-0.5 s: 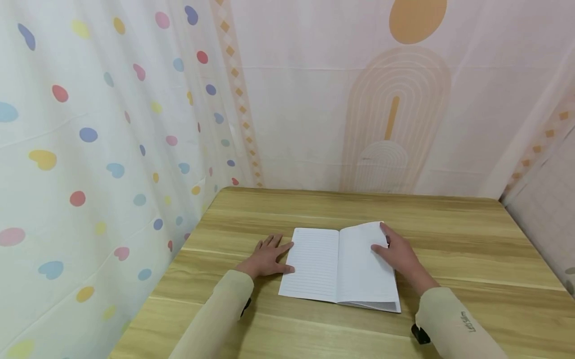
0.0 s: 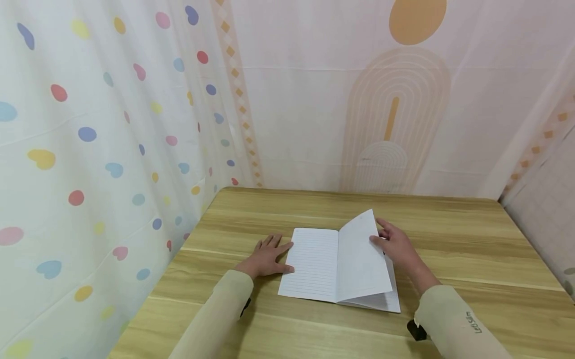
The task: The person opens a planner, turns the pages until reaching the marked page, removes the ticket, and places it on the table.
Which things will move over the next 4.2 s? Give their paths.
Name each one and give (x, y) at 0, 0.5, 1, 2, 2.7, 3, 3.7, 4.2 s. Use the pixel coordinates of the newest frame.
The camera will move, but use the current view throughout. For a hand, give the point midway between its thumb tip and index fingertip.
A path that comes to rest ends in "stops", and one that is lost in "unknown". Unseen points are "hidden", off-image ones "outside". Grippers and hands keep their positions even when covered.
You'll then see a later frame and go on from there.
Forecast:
right hand: (359, 227) (348, 224) (337, 226) (313, 276) (337, 259) (363, 247) (365, 247) (366, 239)

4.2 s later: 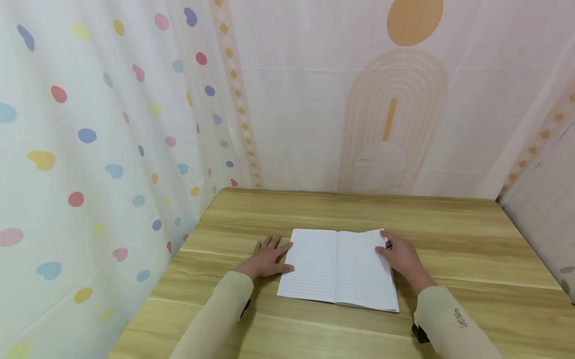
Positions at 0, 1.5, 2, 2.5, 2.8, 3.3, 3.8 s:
right hand: (364, 240) (316, 265) (315, 277) (362, 248) (365, 247) (360, 239) (343, 223)

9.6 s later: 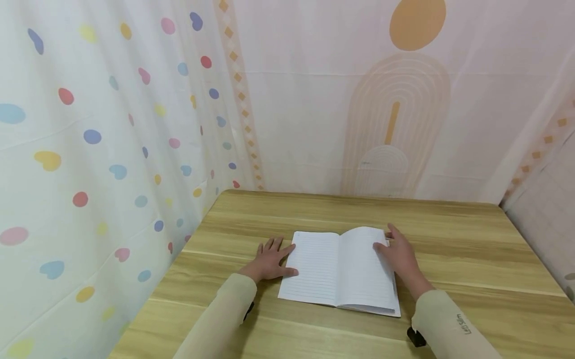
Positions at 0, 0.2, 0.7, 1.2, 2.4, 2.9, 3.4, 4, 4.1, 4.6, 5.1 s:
pink paper ticket: hidden (365, 291) (365, 291) (365, 291) (364, 268) (368, 269) (375, 268) (405, 270) (410, 271) (422, 274) (421, 274)
right hand: (367, 233) (371, 225) (332, 238) (312, 271) (328, 263) (362, 248) (372, 249) (399, 243) (404, 243) (416, 247) (416, 246)

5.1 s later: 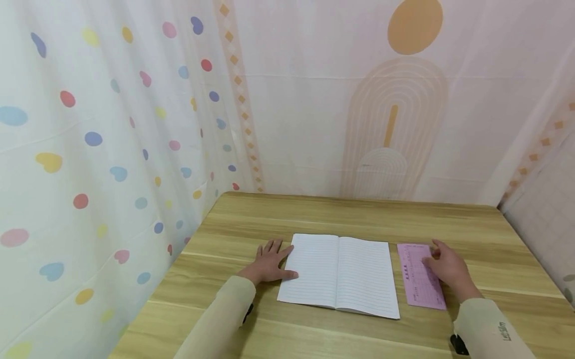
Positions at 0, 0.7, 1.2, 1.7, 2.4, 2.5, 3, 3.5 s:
left hand: (282, 258) (280, 245) (280, 246) (282, 248) (285, 241) (286, 237) (305, 225) unknown
right hand: (415, 248) (389, 248) (370, 263) (370, 267) stops

